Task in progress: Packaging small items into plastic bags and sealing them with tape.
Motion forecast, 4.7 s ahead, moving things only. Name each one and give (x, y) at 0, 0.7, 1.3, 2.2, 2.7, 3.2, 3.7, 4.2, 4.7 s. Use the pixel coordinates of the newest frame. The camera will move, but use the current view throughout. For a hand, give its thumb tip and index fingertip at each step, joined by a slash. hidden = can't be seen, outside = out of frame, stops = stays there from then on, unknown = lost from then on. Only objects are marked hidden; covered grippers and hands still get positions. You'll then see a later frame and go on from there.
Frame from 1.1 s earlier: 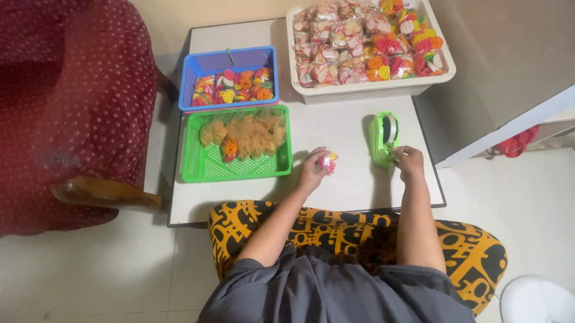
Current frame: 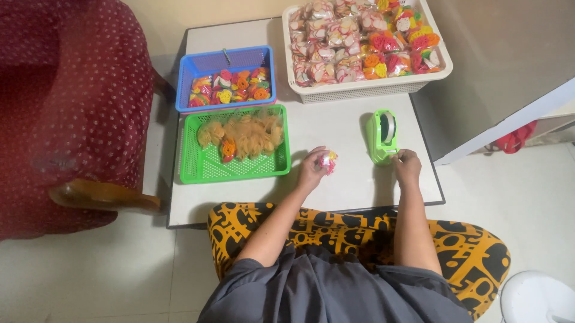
small clear bag of colorful items: (328, 161) (328, 162) (321, 162) (319, 162) (320, 159) (318, 156) (316, 158) (308, 155) (278, 125)
piece of clear tape: (394, 155) (346, 160) (328, 161) hidden hidden hidden hidden hidden hidden
left hand: (327, 170)/(328, 153) (326, 171)/(329, 154) (323, 171)/(327, 157) (321, 169)/(326, 158) (322, 169)/(325, 153) (317, 162)/(317, 144) (318, 159)/(316, 144) (307, 156)/(301, 138) (280, 134)/(264, 119)
right hand: (393, 156)/(398, 156) (347, 164)/(350, 142) (325, 167)/(327, 140) (320, 164)/(334, 142) (320, 160)/(333, 142) (325, 155)/(328, 141) (313, 162)/(312, 148) (313, 154)/(308, 142) (288, 130)/(293, 124)

